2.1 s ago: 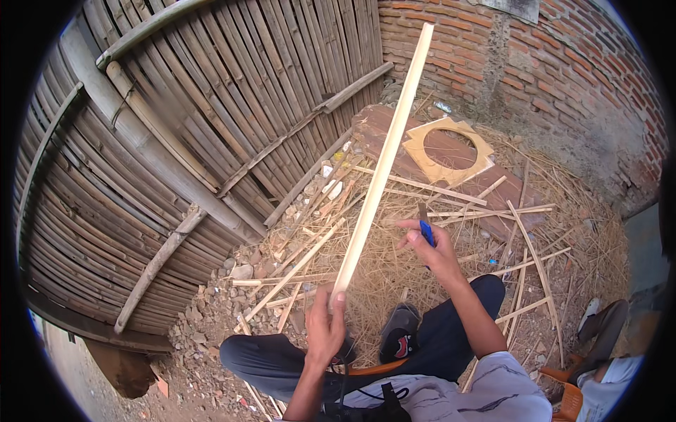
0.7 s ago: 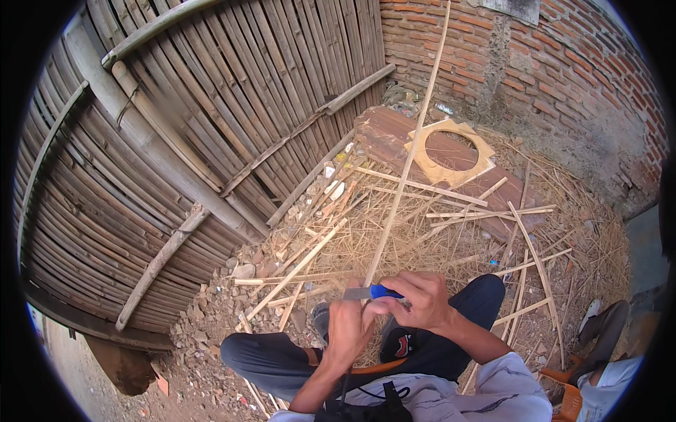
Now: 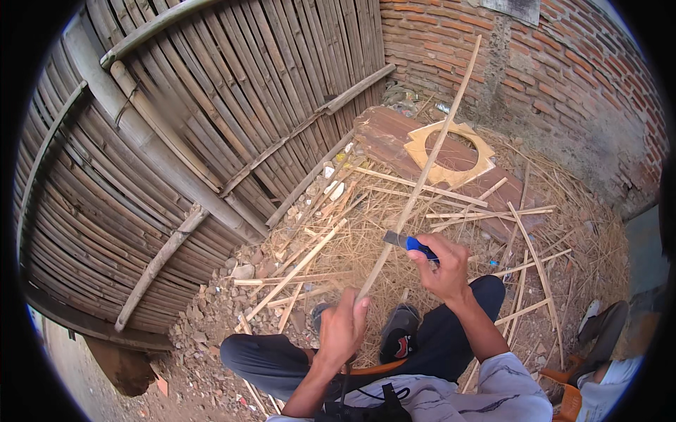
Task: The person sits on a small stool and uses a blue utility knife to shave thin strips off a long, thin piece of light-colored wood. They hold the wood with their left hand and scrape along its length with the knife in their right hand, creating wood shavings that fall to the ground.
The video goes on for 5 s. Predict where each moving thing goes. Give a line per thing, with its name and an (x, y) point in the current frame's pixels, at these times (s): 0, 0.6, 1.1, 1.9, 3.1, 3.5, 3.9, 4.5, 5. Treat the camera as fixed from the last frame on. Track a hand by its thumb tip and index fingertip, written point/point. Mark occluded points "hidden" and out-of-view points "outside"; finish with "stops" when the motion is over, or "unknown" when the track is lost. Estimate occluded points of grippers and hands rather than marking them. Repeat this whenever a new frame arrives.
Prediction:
long light-colored wood strip: (425, 176) (408, 214) (381, 185) (416, 187) (296, 252) (344, 248) (376, 260) (414, 236) (415, 182)
blue utility knife: (414, 245) (474, 161) (379, 284) (386, 268) (455, 207) (440, 205) (438, 214) (473, 206) (395, 284)
left hand: (366, 300)/(359, 300) (336, 321)/(333, 326) (349, 304)/(359, 312) (358, 300)/(360, 320) (231, 354)/(242, 374) (256, 364)/(266, 381) (275, 365)/(283, 364) (344, 332)/(333, 322) (370, 304)/(359, 303)
right hand: (406, 254)/(414, 241) (466, 164)/(467, 167) (374, 290)/(380, 277) (383, 275)/(390, 263) (449, 213)/(459, 213) (435, 196)/(414, 195) (413, 214)/(416, 223) (450, 198)/(441, 197) (388, 292)/(396, 277)

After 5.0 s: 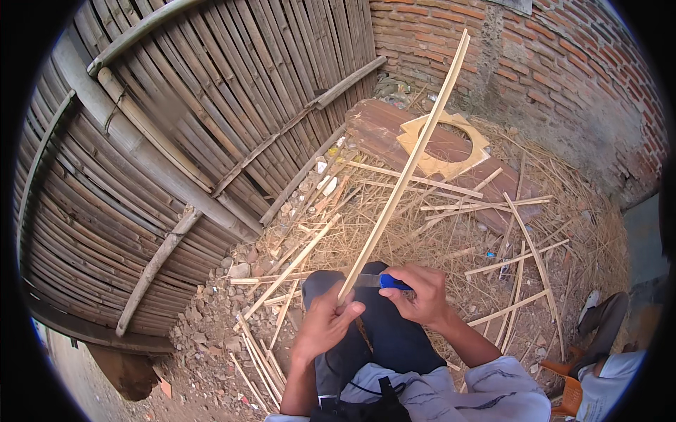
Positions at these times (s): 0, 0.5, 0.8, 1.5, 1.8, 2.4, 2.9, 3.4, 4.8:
long light-colored wood strip: (407, 176) (418, 187) (415, 189) (411, 200) (392, 205) (385, 221) (372, 231) (354, 194) (419, 185)
blue utility knife: (388, 282) (375, 283) (376, 281) (416, 234) (399, 240) (412, 213) (488, 135) (445, 207) (386, 268)
left hand: (363, 302)/(352, 301) (360, 290)/(354, 287) (360, 288)/(352, 288) (341, 301)/(334, 308) (328, 306)/(324, 315) (324, 314)/(319, 322) (303, 326)/(300, 335) (313, 303)/(324, 322) (358, 292)/(354, 291)
right hand: (380, 290)/(388, 274) (367, 291)/(376, 274) (368, 289)/(377, 274) (408, 239)/(417, 228) (392, 245)/(401, 233) (399, 224)/(408, 214) (470, 135)/(474, 136) (443, 208)/(443, 205) (387, 267)/(399, 253)

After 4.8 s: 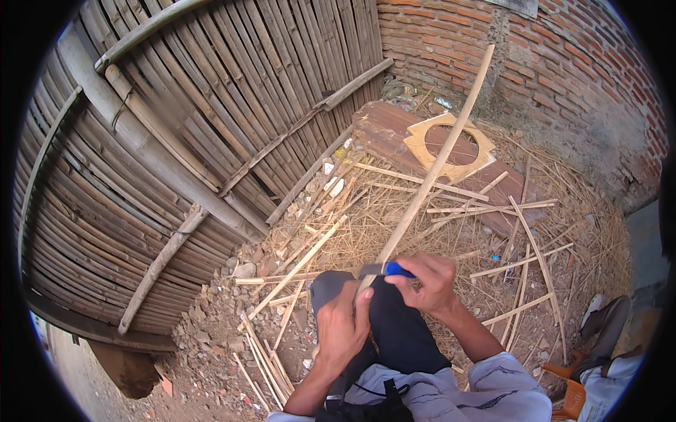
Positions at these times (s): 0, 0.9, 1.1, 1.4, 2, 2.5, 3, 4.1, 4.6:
long light-colored wood strip: (427, 187) (408, 225) (373, 244) (379, 204) (410, 191) (422, 192) (419, 215) (423, 231) (386, 252)
blue utility knife: (394, 269) (464, 180) (524, 153) (431, 238) (383, 280) (382, 283) (428, 237) (454, 215) (527, 155)
left hand: (366, 292)/(361, 292) (330, 319)/(332, 320) (306, 327)/(312, 332) (331, 303)/(343, 316) (372, 291)/(364, 289) (366, 290)/(361, 289) (361, 302)/(356, 301) (358, 316)/(357, 303) (329, 325)/(327, 313)
right hand: (395, 267)/(406, 254) (463, 182)/(469, 176) (518, 150)/(520, 152) (426, 239)/(432, 231) (377, 289)/(385, 276) (375, 291)/(384, 276) (413, 248)/(424, 238) (440, 223)/(448, 217) (522, 148)/(524, 151)

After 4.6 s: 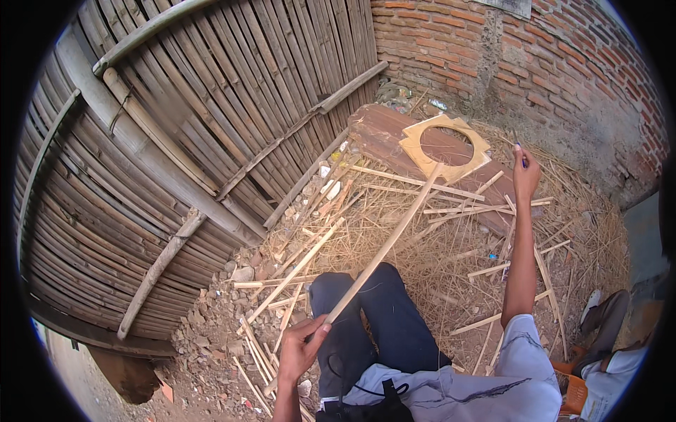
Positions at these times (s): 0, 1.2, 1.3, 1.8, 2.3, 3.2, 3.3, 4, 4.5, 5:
long light-colored wood strip: (384, 252) (378, 185) (379, 184) (413, 189) (404, 215) (403, 212) (402, 213) (359, 258) (397, 208) (413, 206)
blue utility knife: (521, 154) (423, 266) (423, 265) (385, 277) (425, 228) (401, 256) (400, 256) (496, 185) (432, 236) (389, 274)
left hand: (329, 325)/(327, 314) (335, 274)/(350, 263) (339, 276)/(352, 266) (369, 293)/(370, 286) (363, 304)/(360, 289) (368, 301)/(365, 288) (366, 304)/(363, 288) (319, 330)/(323, 328) (345, 295)/(367, 301) (370, 296)/(373, 284)
right hand: (516, 148)/(518, 150) (393, 278)/(394, 274) (400, 270)/(403, 263) (379, 287)/(389, 268) (414, 237)/(424, 225) (388, 271)/(397, 257) (393, 263)/(403, 250) (489, 178)/(495, 183) (426, 240)/(431, 232) (383, 283)/(393, 269)

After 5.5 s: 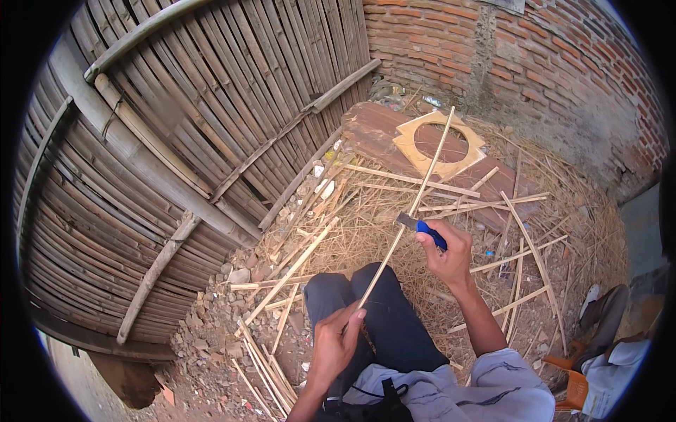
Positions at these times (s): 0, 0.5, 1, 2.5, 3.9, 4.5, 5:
long light-colored wood strip: (407, 222) (398, 209) (402, 206) (407, 234) (408, 220) (398, 255) (391, 214)
blue utility knife: (425, 228) (391, 271) (384, 281) (410, 250) (394, 266) (479, 174) (400, 265)
left hand: (362, 311)/(361, 300) (363, 304)/(357, 289) (366, 301)/(358, 290) (371, 296)/(367, 278) (365, 297)/(369, 315) (345, 323)/(356, 321) (349, 297)/(364, 304)
right hand: (417, 232)/(425, 223) (385, 278)/(395, 265) (376, 290)/(386, 274) (402, 257)/(414, 246) (387, 273)/(397, 261) (470, 177)/(473, 178) (393, 272)/(402, 260)

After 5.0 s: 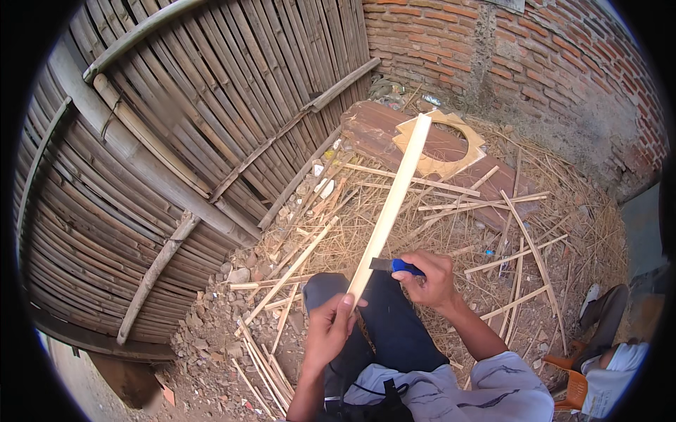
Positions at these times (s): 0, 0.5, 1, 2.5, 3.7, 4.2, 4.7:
long light-colored wood strip: (390, 214) (398, 217) (396, 216) (394, 217) (381, 271) (382, 263) (386, 261)
blue utility knife: (399, 266) (386, 279) (385, 275) (387, 273) (473, 170) (418, 244) (420, 242)
left hand: (348, 298)/(364, 305) (359, 293)/(364, 298) (356, 292)/(362, 301) (363, 292)/(355, 306) (347, 330)/(339, 346) (357, 308)/(355, 317) (370, 295)/(371, 284)
right hand: (393, 272)/(401, 260) (380, 286)/(390, 273) (379, 283)/(390, 268) (379, 282)/(389, 268) (467, 173)/(466, 176) (406, 247)/(401, 233) (395, 255)/(392, 240)

